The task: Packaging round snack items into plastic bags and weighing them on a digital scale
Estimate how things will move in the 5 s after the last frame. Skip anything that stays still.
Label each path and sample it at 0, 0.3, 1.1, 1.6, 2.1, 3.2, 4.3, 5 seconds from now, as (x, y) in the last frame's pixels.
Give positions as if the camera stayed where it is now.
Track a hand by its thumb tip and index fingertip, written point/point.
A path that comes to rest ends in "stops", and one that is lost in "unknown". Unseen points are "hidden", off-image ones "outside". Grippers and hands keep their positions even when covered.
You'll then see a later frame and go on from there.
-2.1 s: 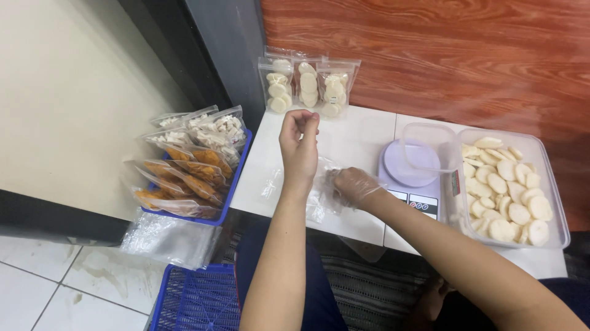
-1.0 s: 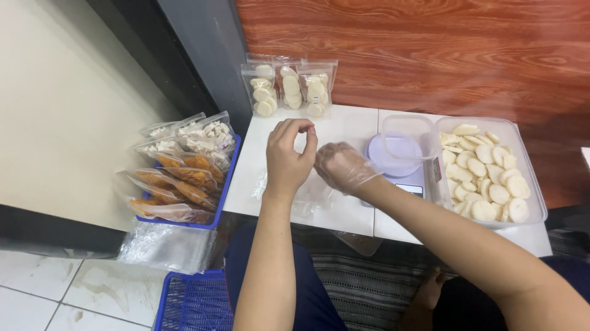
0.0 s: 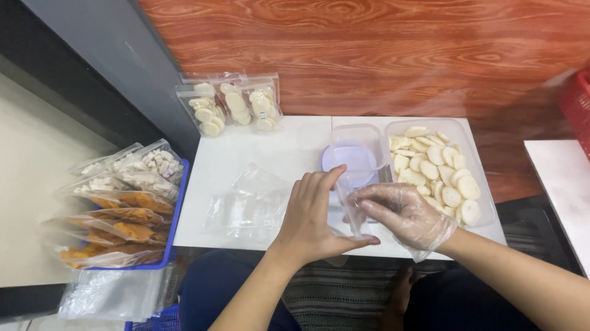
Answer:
clear plastic zip bag: (347, 204) (355, 216) (366, 208) (352, 204) (326, 229) (351, 209) (362, 191) (359, 193)
round cream snack slice: hidden hidden hidden hidden hidden (406, 161) (335, 204) (322, 201)
left hand: (377, 240)/(346, 162) (392, 252)/(356, 180) (361, 218)/(364, 180) (347, 213)/(353, 175) (319, 176)/(332, 176) (370, 211)/(358, 186) (378, 218)/(335, 152) (355, 193)/(353, 185)
right hand: (363, 203)/(350, 199) (367, 210)/(357, 211) (350, 229)/(340, 221) (360, 218)/(348, 217) (419, 163)/(410, 156) (406, 168)/(410, 159) (381, 207)/(363, 200) (381, 228)/(351, 200)

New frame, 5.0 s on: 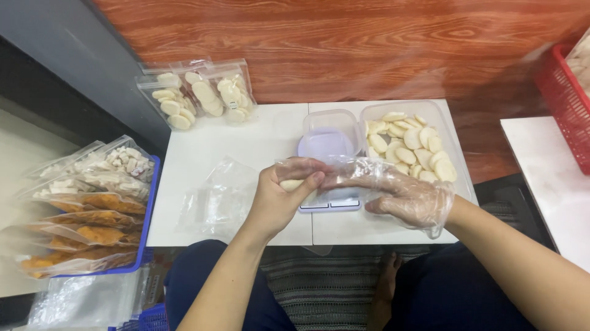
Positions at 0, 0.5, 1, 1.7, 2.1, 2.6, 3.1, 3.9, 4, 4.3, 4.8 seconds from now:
clear plastic zip bag: (330, 174) (323, 158) (323, 152) (330, 159) (333, 157) (337, 159) (332, 165) (336, 157) (338, 155) (337, 155) (333, 154)
round cream snack slice: (291, 184) (291, 180) (289, 182) (298, 183) (297, 182) (307, 185) (315, 183) (308, 182) (308, 182) (304, 179) (303, 179)
round cream snack slice: hidden hidden hidden (413, 118) (387, 139) (362, 161) (348, 172) (306, 178) (306, 178) (302, 175) (300, 175)
round cream snack slice: hidden hidden hidden hidden hidden hidden hidden (393, 128) (388, 132) (376, 145) (360, 145)
left hand: (325, 174)/(324, 166) (297, 154)/(296, 152) (294, 153)/(292, 153) (301, 157)/(298, 157) (306, 159)/(303, 159) (316, 162)/(314, 162) (340, 170)/(329, 163) (326, 162)/(320, 158) (330, 163)/(323, 159) (323, 161)/(317, 158) (323, 161)/(317, 156)
right hand: (354, 209)/(322, 182) (413, 156)/(401, 143) (404, 166)/(404, 147) (412, 124)/(410, 113) (388, 144)/(396, 130) (368, 158)/(382, 157) (342, 171)/(335, 151) (399, 119)/(408, 113) (389, 127)/(396, 118) (380, 142)/(383, 133) (378, 143)/(382, 132)

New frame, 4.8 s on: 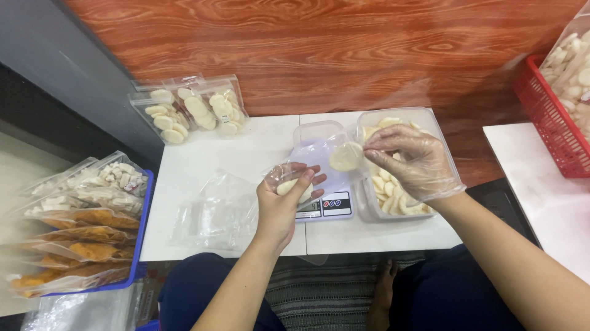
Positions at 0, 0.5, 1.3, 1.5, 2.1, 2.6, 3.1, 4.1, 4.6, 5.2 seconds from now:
clear plastic zip bag: (321, 165) (322, 172) (337, 190) (335, 181) (334, 177) (335, 178) (338, 179) (332, 185) (333, 185) (332, 191)
round cream snack slice: (293, 190) (300, 195) (308, 210) hidden hidden hidden hidden hidden hidden hidden
round cream snack slice: (290, 187) (297, 190) (307, 205) (304, 196) (298, 188) (302, 192) (314, 189) hidden hidden hidden
round cream snack slice: (347, 156) (333, 175) (331, 203) (332, 190) (328, 184) (329, 179) (335, 174) (312, 187) (307, 188) (308, 190)
left hand: (312, 172)/(306, 168) (320, 179)/(313, 173) (300, 168)/(329, 165) (326, 186)/(319, 190) (327, 191)/(319, 187) (321, 186)/(321, 182) (300, 172)/(312, 168) (315, 183)/(318, 179) (315, 180)/(313, 179) (318, 185)/(323, 188)
right hand: (364, 153)/(367, 143) (368, 167)/(350, 153) (362, 208)/(343, 189) (356, 187)/(337, 171) (367, 184)/(351, 176) (335, 191)/(337, 181) (345, 188)/(346, 179) (350, 191)/(324, 182) (354, 194)/(332, 195) (344, 194)/(320, 190)

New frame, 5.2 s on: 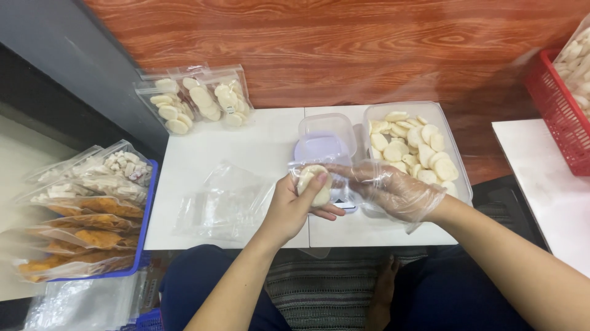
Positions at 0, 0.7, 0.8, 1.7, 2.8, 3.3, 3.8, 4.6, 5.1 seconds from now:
clear plastic zip bag: (337, 182) (338, 184) (338, 183) (335, 188) (338, 182) (336, 179) (338, 168) (341, 183) (284, 143)
left hand: (324, 176)/(329, 179) (313, 170)/(331, 178) (305, 164)/(329, 174) (312, 182)/(323, 167) (312, 183)/(317, 162) (307, 174)/(321, 164) (319, 170)/(330, 165) (342, 224)/(338, 211) (320, 177)/(314, 169)
right hand: (350, 186)/(326, 182) (353, 191)/(323, 172) (354, 186)/(327, 174) (347, 204)/(336, 202) (342, 207)/(327, 187) (338, 203)/(319, 183) (349, 180)/(343, 179) (385, 136)/(376, 125) (417, 201)/(406, 180)

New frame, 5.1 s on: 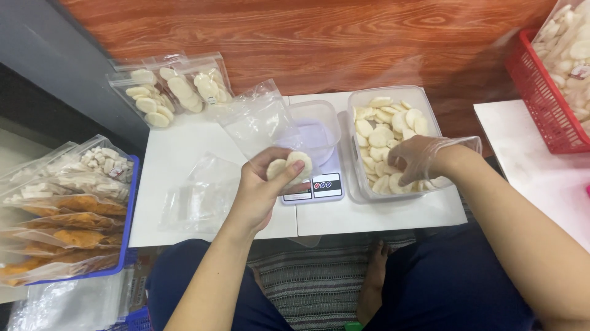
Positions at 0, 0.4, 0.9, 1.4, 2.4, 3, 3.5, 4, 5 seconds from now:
clear plastic zip bag: (265, 131) (286, 132) (299, 136) (312, 145) (334, 159) (334, 163) (334, 164) (330, 165) (311, 136)
round cream snack slice: hidden hidden hidden hidden hidden hidden (306, 182) (303, 178) (270, 159)
left hand: (303, 164)/(297, 157) (310, 171)/(297, 156) (312, 178)/(301, 161) (315, 183)/(307, 166) (319, 185)/(319, 166) (321, 189)/(312, 157) (325, 190)/(313, 170) (326, 188)/(315, 166) (283, 156)/(265, 149)
right hand: (402, 185)/(392, 165) (392, 180)/(377, 164) (379, 188)/(372, 185) (376, 191)/(370, 186) (401, 122)/(355, 107) (358, 144)/(363, 129) (363, 136)/(364, 123) (364, 134)/(364, 124) (375, 132)/(373, 117)

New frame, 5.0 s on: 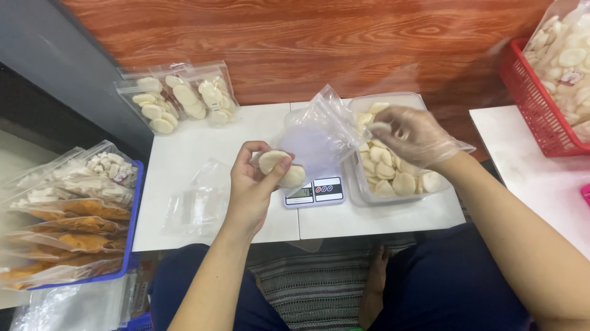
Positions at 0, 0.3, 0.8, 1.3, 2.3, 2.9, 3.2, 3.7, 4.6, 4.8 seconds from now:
clear plastic zip bag: (313, 140) (315, 143) (315, 148) (316, 147) (318, 157) (312, 150) (308, 150) (311, 152) (325, 163) (326, 168)
round cream snack slice: (274, 162) (279, 162) (281, 163) (282, 164) (285, 168) (280, 164) (276, 158) (281, 166) (291, 165) (293, 166)
round cream snack slice: (380, 128) (384, 113) (377, 125) (376, 115) (354, 137) (337, 136) (338, 138) (333, 149) (331, 176) (331, 179)
left hand: (287, 158)/(269, 152) (295, 160)/(274, 154) (297, 161)/(279, 155) (302, 162)/(286, 156) (303, 164)/(285, 157) (298, 158)/(280, 153) (288, 150)/(286, 147) (315, 169)/(306, 154) (302, 156)/(305, 175) (298, 158)/(306, 179)
right hand: (375, 136)/(372, 122) (389, 116)/(391, 106) (380, 125)/(379, 116) (381, 115)/(382, 108) (363, 128)/(369, 117) (354, 141)/(355, 116) (352, 146)/(352, 128) (353, 154)/(344, 133) (355, 176)/(336, 170) (359, 180)/(341, 175)

